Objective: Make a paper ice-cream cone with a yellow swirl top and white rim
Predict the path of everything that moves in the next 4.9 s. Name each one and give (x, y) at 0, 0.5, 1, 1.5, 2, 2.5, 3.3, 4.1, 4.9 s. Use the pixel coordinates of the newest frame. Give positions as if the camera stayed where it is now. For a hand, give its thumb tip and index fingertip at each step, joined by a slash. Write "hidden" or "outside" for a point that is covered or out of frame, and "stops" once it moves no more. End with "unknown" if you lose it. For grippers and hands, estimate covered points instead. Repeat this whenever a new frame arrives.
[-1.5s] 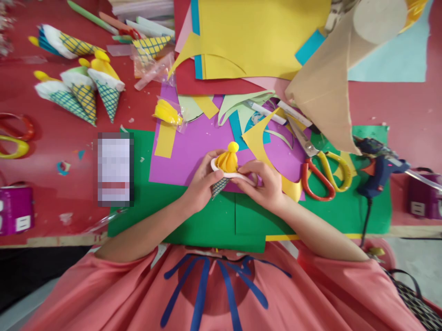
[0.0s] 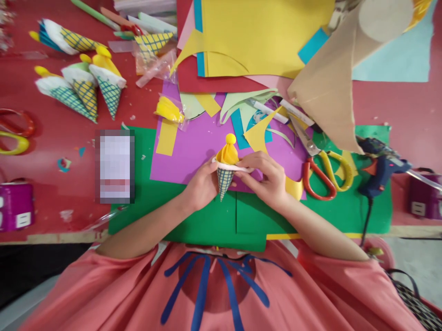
left hand: (222, 160)/(233, 157) (221, 150)/(231, 147) (216, 155)/(229, 147) (220, 158)/(232, 149) (221, 163)/(234, 152) (221, 167)/(229, 145) (221, 165)/(231, 150) (223, 175)/(225, 150) (230, 186)/(221, 152)
right hand: (234, 174)/(237, 169) (228, 164)/(233, 161) (231, 169)/(232, 166) (229, 176)/(232, 166) (229, 175)/(234, 165) (233, 173)/(234, 167) (228, 186)/(233, 158) (236, 175)/(238, 165) (237, 172)/(238, 170)

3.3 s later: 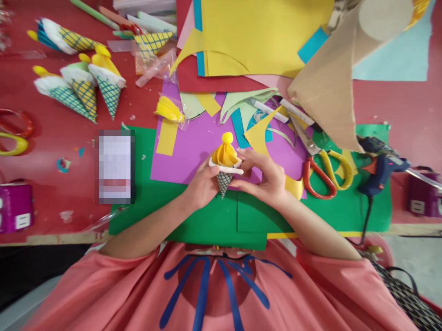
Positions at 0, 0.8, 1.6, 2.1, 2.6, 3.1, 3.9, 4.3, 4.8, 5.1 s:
paper ice-cream cone with yellow swirl and white rim: (225, 165) (222, 161) (223, 166) (221, 162) (229, 166) (229, 167) (221, 160) (226, 155) (226, 161) (228, 160)
left hand: (223, 164)/(232, 150) (225, 175)/(226, 150) (232, 185)/(222, 151) (211, 146)/(232, 152) (222, 155)/(235, 157) (222, 157)/(236, 159) (213, 166)/(228, 142) (219, 172)/(210, 134) (221, 168)/(210, 140) (210, 165)/(218, 144)
right hand: (230, 185)/(235, 158) (238, 174)/(239, 164) (238, 171)/(240, 170) (236, 167)/(239, 143) (237, 167)/(234, 161) (236, 169)/(236, 160) (233, 173)/(227, 147) (233, 167)/(230, 159) (230, 169)/(220, 168) (229, 167)/(219, 165)

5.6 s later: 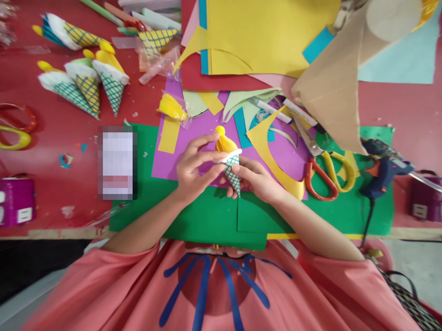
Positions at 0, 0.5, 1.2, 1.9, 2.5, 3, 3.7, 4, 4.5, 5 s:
paper ice-cream cone with yellow swirl and white rim: (229, 159) (228, 159) (231, 159) (231, 161) (234, 163) (235, 168) (228, 165) (234, 164) stops
left hand: (223, 167)/(227, 154) (219, 167)/(224, 154) (222, 162)/(222, 155) (227, 168)/(224, 162) (232, 179)/(230, 167) (230, 191)/(218, 153) (235, 177)/(224, 138) (229, 180)/(226, 138) (234, 169)/(223, 142) (231, 169)/(226, 146)
right hand: (230, 166)/(220, 162) (225, 173)/(222, 161) (230, 170)/(222, 166) (231, 179)/(227, 173) (234, 174)/(230, 179) (239, 168)/(230, 182) (234, 171)/(227, 178) (238, 159)/(233, 179) (236, 163)/(230, 172) (242, 156)/(233, 177)

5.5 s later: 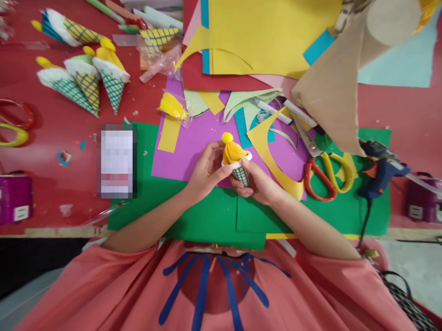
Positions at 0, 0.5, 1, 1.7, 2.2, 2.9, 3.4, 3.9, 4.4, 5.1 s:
paper ice-cream cone with yellow swirl and white rim: (236, 161) (232, 161) (234, 162) (232, 162) (234, 162) (234, 161) (232, 161) (227, 163) (223, 171) (221, 168)
left hand: (233, 167)/(229, 145) (228, 174)/(221, 146) (231, 169)/(223, 149) (226, 166)/(218, 148) (230, 168)/(225, 142) (232, 179)/(224, 159) (231, 180)/(219, 153) (226, 172)/(221, 128) (227, 181)/(227, 129) (226, 170)/(224, 128)
right hand: (240, 154)/(230, 175) (241, 155)/(229, 174) (245, 154)/(228, 175) (239, 158)/(226, 174) (249, 150)/(229, 174) (245, 150)/(230, 176) (231, 167)/(231, 175) (224, 179)/(225, 178) (223, 188)/(223, 187) (219, 183)/(215, 170)

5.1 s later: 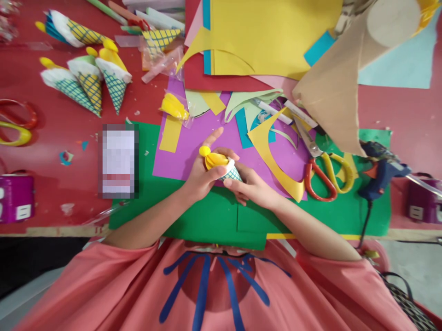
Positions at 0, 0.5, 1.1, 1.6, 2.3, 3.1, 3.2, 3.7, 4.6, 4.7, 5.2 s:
paper ice-cream cone with yellow swirl and white rim: (222, 167) (223, 165) (223, 164) (223, 172) (226, 161) (222, 164) (221, 163) (230, 161) (237, 152) (239, 150) (234, 153)
left hand: (227, 169)/(225, 128) (227, 160)/(223, 129) (226, 162)/(231, 140) (227, 164)/(233, 143) (217, 149)/(227, 142) (224, 151)/(227, 146) (222, 150)/(227, 142) (210, 142)/(213, 123) (230, 156)/(227, 133) (232, 156)/(221, 120) (236, 159)/(231, 112)
right hand: (220, 183)/(216, 170) (221, 180)/(221, 174) (222, 180)/(226, 181) (226, 178)/(227, 188) (222, 175)/(224, 160) (220, 179)/(226, 186) (220, 179)/(228, 187) (227, 171)/(224, 178) (227, 167)/(229, 163) (226, 167)/(230, 159) (239, 154)/(226, 158)

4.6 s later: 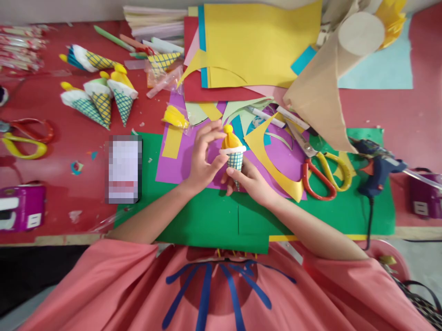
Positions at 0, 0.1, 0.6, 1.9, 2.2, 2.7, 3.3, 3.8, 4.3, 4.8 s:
left hand: (227, 158)/(224, 137) (229, 158)/(217, 126) (232, 161)/(225, 118) (228, 155)/(239, 142) (225, 153)/(236, 139) (223, 149)/(234, 135) (222, 153)/(237, 137) (225, 154)/(236, 138) (228, 154)/(233, 138) (228, 148)/(232, 143)
right hand: (224, 168)/(227, 165) (224, 168)/(228, 162) (235, 155)/(224, 161) (233, 149)/(229, 160) (230, 151)/(226, 156) (231, 150)/(225, 160) (232, 150)/(223, 161) (230, 151)/(226, 161) (227, 153)/(227, 160) (222, 157)/(221, 157)

